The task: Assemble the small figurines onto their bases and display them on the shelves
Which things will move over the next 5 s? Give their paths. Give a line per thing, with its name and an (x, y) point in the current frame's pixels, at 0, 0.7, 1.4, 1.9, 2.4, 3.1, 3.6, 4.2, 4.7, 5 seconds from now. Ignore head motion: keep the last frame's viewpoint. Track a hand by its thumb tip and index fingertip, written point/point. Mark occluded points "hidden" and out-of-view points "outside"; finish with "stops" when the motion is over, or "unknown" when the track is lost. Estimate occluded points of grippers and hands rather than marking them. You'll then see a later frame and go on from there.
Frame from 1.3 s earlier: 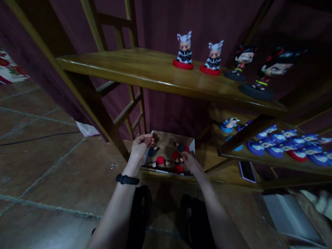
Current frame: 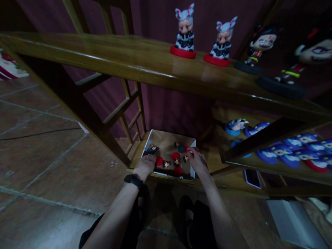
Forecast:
black-haired figurine with red hair buns: (186, 158) (183, 153) (185, 149) (185, 148) (184, 149) (183, 151) (181, 151) (185, 149) stops
round dark grey base: (148, 152) (160, 150) (174, 148) (173, 147) (174, 149) (175, 152) (173, 152) (177, 149) stops
left hand: (153, 161)/(155, 160) (156, 152)/(159, 149) (174, 145)/(177, 146) (177, 151)/(174, 147) (182, 156)/(180, 145) (180, 160)/(182, 147) (180, 161)/(181, 146) (183, 156)/(180, 146) (179, 150)/(178, 146) (180, 149)/(178, 150)
right hand: (189, 153)/(186, 150) (184, 150)/(182, 150) (185, 150)/(185, 146) (184, 150)/(184, 145) (184, 151)/(183, 145) (183, 154)/(181, 146) (182, 155)/(180, 147) (184, 153)/(183, 145) stops

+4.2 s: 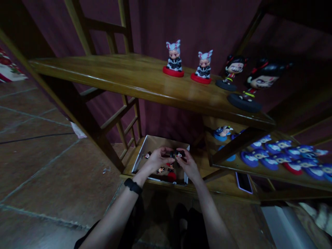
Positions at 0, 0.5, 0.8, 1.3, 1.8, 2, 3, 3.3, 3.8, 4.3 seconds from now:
left hand: (176, 161)/(173, 152) (173, 155)/(172, 152) (173, 154)/(172, 155) (174, 154)/(172, 158) (172, 155)/(171, 158) (172, 155)/(170, 159) (170, 154)/(170, 154) (171, 155)/(171, 155) (174, 155)/(174, 155) unknown
right hand: (178, 158)/(177, 151) (177, 158)/(177, 151) (178, 157)/(178, 150) (176, 158)/(177, 154) (176, 161)/(174, 155) (176, 162)/(173, 156) (180, 155)/(179, 150) (175, 156)/(174, 155) (174, 156)/(174, 157) (176, 156)/(176, 158)

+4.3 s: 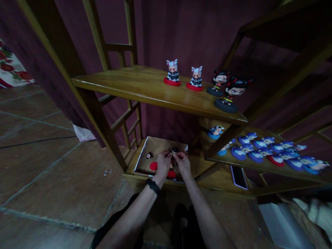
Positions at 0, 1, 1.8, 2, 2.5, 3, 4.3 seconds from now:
black-haired figurine with red hair buns: (173, 153) (174, 153) (170, 156) (172, 168) (184, 222) (183, 239) (178, 237)
round dark grey base: hidden hidden (170, 164) (172, 177) (183, 238) outside outside
right hand: (175, 154)/(175, 156) (175, 155)/(175, 156) (175, 160)/(172, 160) (178, 175)/(176, 171) outside/(185, 233) outside/(190, 233) outside/(189, 233)

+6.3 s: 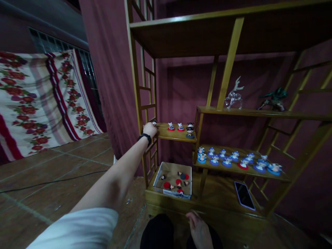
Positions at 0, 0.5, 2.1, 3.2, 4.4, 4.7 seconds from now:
black-haired figurine with red hair buns: (163, 177) (163, 177) (163, 177) hidden (162, 173) (167, 172)
round dark grey base: (183, 176) (183, 176) (183, 176) (182, 174) (162, 163) (162, 163)
left hand: (157, 129)/(154, 127) (158, 129)/(150, 123) (158, 153)/(157, 142) (165, 170)/(166, 170) (160, 162)/(160, 162) (161, 163)/(161, 163)
right hand: (193, 219)/(186, 219) (194, 221)/(186, 219) (194, 221)/(186, 220) (185, 174)/(183, 173) (163, 177)/(162, 175) unknown

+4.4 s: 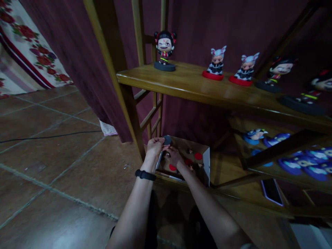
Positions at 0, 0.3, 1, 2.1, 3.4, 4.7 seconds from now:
black-haired figurine with red hair buns: (167, 154) (176, 154) (207, 158) (202, 159) (201, 152) (204, 154)
round dark grey base: (168, 140) (167, 141) (193, 155) (193, 157) (197, 158) (201, 160)
left hand: (164, 139)/(165, 139) (167, 141)/(167, 141) (190, 154)/(190, 154) (193, 157)/(192, 157) (193, 153)/(190, 151) (198, 155)/(194, 155)

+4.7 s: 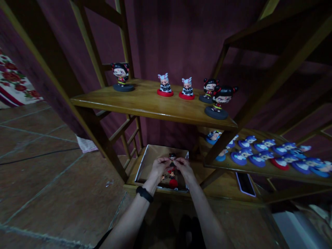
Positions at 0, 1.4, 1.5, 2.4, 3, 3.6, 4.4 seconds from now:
black-haired figurine with red hair buns: (172, 159) (171, 158) (170, 159) (170, 159) (171, 159) (179, 162) (176, 162)
left hand: (173, 161)/(171, 161) (171, 161)/(168, 159) (171, 162)/(168, 159) (173, 162)/(168, 159) (174, 165)/(171, 158) (172, 169)/(176, 159) (173, 170)/(175, 161)

